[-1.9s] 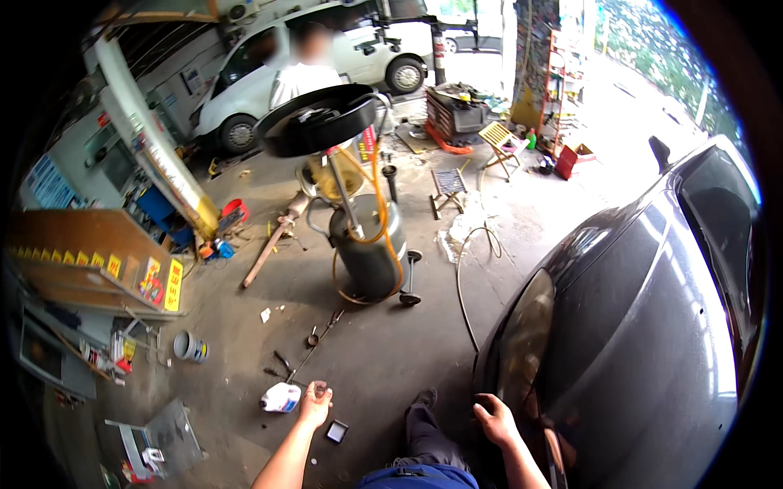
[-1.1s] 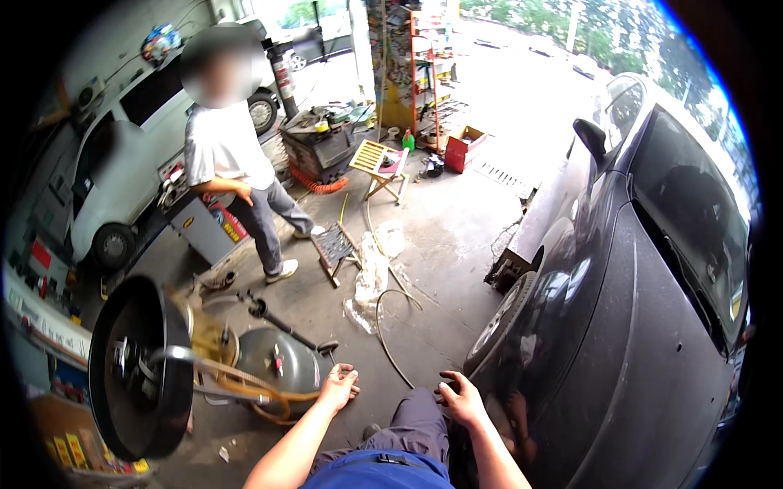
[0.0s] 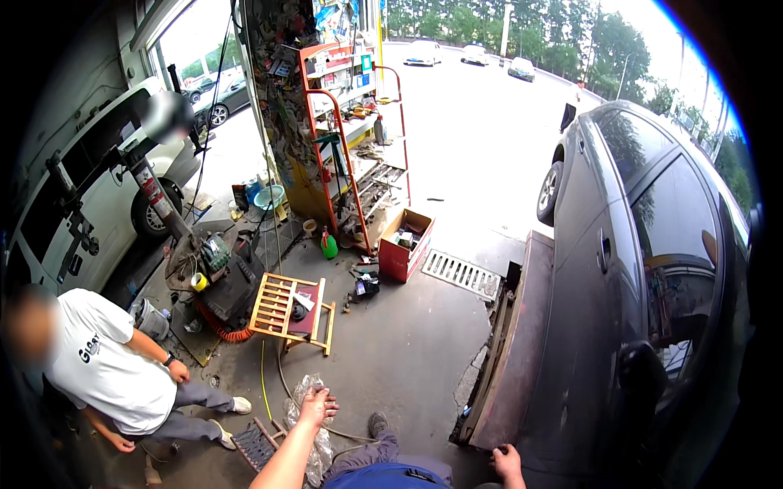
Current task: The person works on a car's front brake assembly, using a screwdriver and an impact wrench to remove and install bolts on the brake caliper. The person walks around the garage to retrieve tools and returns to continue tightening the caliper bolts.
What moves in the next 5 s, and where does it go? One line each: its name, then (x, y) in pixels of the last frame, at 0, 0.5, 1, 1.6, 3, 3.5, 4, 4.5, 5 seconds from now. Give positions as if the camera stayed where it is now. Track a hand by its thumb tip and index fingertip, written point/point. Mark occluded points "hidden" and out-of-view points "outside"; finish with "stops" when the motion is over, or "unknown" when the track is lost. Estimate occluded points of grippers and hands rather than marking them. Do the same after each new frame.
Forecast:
left hand: (326, 390)/(324, 389) (337, 263)/(333, 264) (338, 237)/(336, 240) (347, 190)/(346, 193) (368, 184)/(367, 189) (369, 191)/(368, 197) (350, 219)/(350, 224) (317, 266)/(318, 270) (327, 270)/(329, 275)
right hand: (493, 451)/(497, 446) (486, 367)/(488, 369) (479, 215)/(481, 216) (449, 193)/(450, 196) (451, 187)/(451, 191) (451, 191)/(451, 194) (436, 193)/(436, 196) (410, 197)/(411, 199) (417, 199)/(418, 201)

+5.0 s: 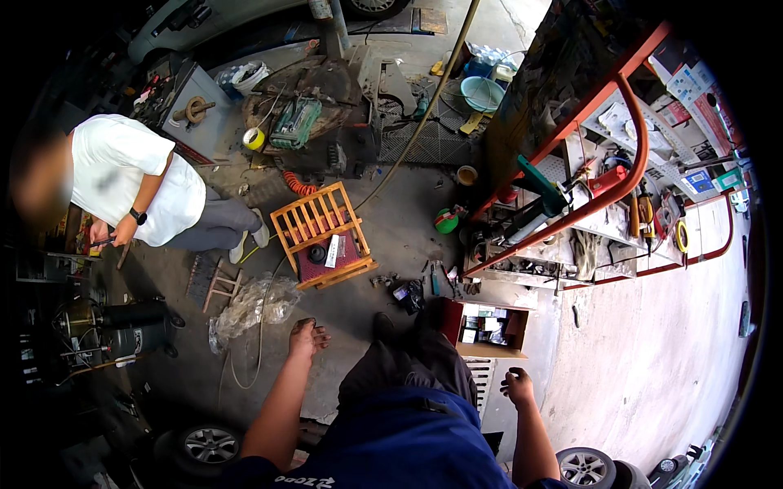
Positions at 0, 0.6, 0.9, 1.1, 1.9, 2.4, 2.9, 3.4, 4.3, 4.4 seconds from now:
left hand: (311, 319)/(313, 320) (342, 286)/(343, 285) (324, 303)/(325, 301) (302, 324)/(304, 322) (230, 413)/(235, 409) (197, 373)/(203, 370) (152, 317)/(160, 317) (145, 262)/(151, 264) (112, 225)/(117, 229) (111, 222)/(116, 226)
right hand: (508, 374)/(509, 370) (516, 348)/(515, 346) (515, 345)/(514, 341) (510, 342)/(507, 340) (418, 321)/(420, 316) (356, 294)/(364, 292) (238, 207)/(245, 201) (225, 174)/(234, 169) (154, 106)/(158, 103) (154, 101)/(158, 99)

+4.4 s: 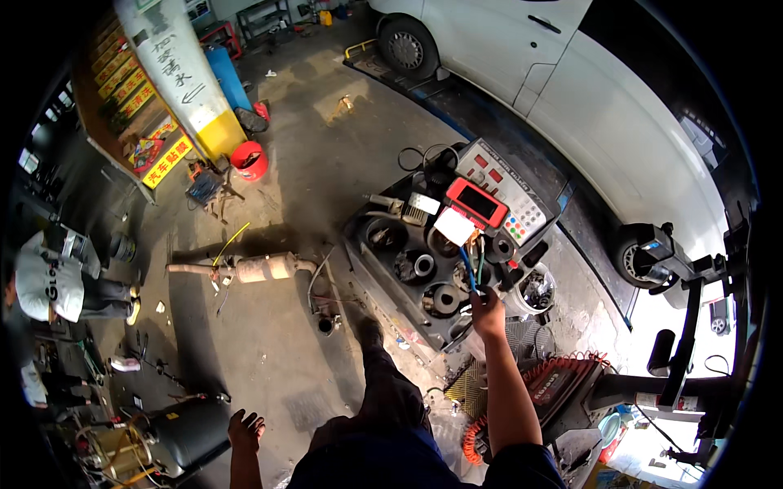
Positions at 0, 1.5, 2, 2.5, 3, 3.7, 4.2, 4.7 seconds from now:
left hand: (238, 414)/(242, 412) (179, 274)/(186, 278) (180, 210)/(185, 215) (215, 110)/(216, 114) (232, 87)/(234, 90) (268, 27)/(267, 30) (255, 38)/(255, 42) (271, 5)/(270, 8)
right hand: (475, 295)/(478, 290) (309, 156)/(316, 156) (309, 110)/(313, 114) (313, 69)/(316, 72) (347, 52)/(351, 53) (348, 46)/(351, 47) (345, 13)/(347, 13) (339, 14)/(342, 16)

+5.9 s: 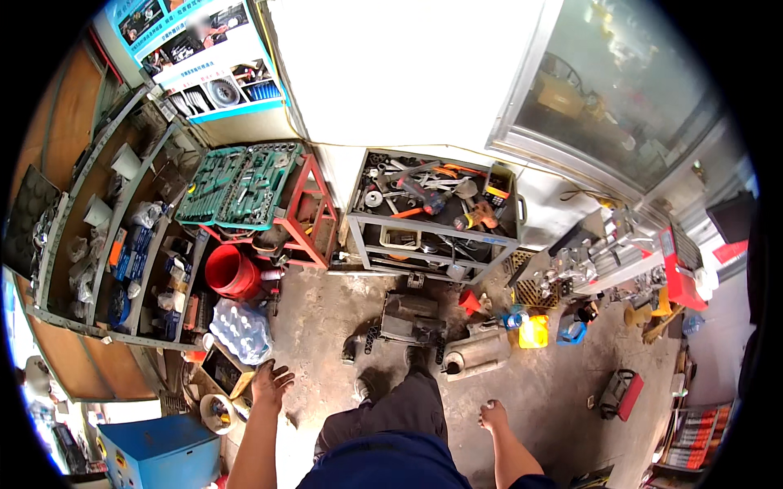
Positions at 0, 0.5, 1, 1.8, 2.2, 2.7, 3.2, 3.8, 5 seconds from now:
left hand: (269, 363)/(273, 361) (265, 368)/(270, 369) (278, 395)/(282, 396) (286, 400)/(289, 400) (275, 435)/(280, 431) outside outside outside outside
right hand: (481, 407)/(487, 401) (461, 305)/(466, 300) (443, 312)/(445, 306) (453, 314)/(457, 306) (457, 327)/(461, 321) (419, 353)/(422, 343) (313, 373)/(315, 360) (222, 426)/(218, 418) outside/(181, 488)

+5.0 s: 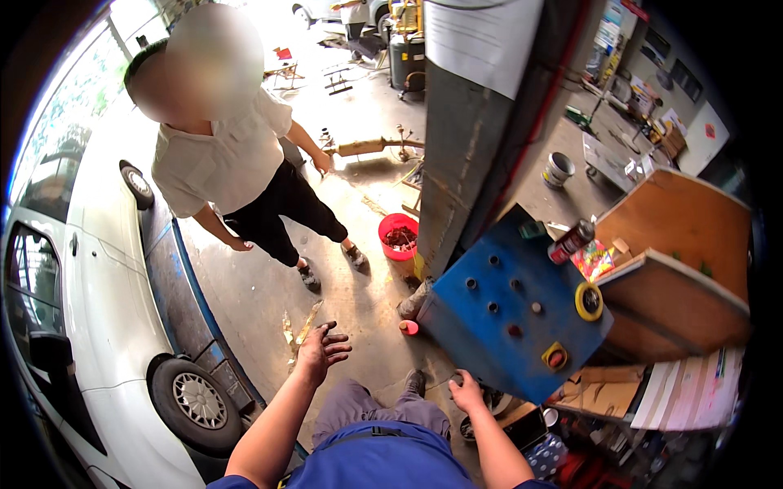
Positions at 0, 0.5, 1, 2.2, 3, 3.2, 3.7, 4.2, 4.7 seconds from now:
left hand: (323, 327)/(333, 325) (306, 238)/(317, 243) (330, 144)/(341, 150) (432, 47)/(435, 53) (506, 55)/(506, 61) (529, 56)/(529, 62) (545, 50)/(544, 55) (529, 42)/(528, 46) (536, 30)/(535, 32)
right hand: (451, 382)/(457, 371) (407, 291)/(413, 282) (412, 223)/(418, 223) (485, 157)/(491, 163) (579, 124)/(584, 126) (576, 127)/(576, 128) (592, 121)/(594, 125) (600, 83)/(602, 85) (584, 75)/(586, 79)

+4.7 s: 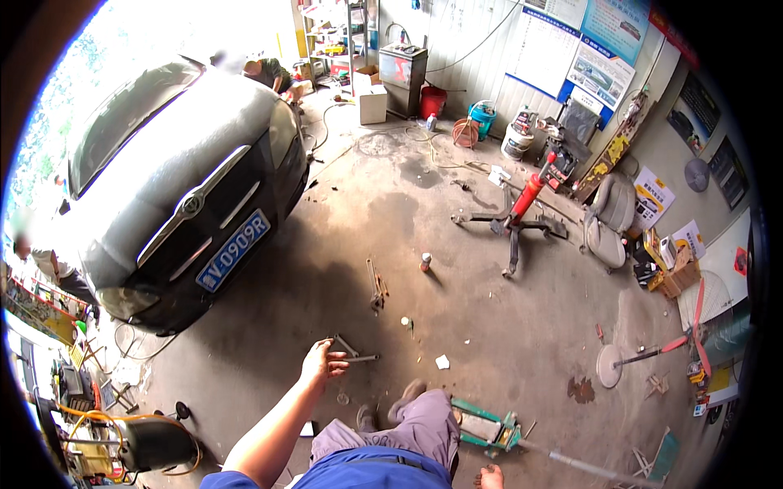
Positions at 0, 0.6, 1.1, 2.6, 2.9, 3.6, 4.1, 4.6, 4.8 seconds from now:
thin metal screwdriver: (383, 287) (383, 287) (383, 287) (372, 194) (364, 158) (353, 102) (332, 103) (307, 117) (302, 131)
left hand: (326, 342)/(332, 341) (328, 249)/(331, 256) (349, 231)/(350, 237) (361, 156)/(364, 158) (348, 123)/(350, 126) (317, 87)/(319, 91) (301, 98)/(304, 101) (290, 116)/(293, 118) (288, 124)/(291, 127)
right hand: (480, 470)/(488, 465) (506, 272)/(510, 270) (459, 261)/(463, 263) (372, 161)/(373, 166) (368, 124)/(367, 129) (348, 77)/(347, 80) (328, 78)/(329, 82) (299, 93)/(299, 97) (293, 109)/(294, 113)

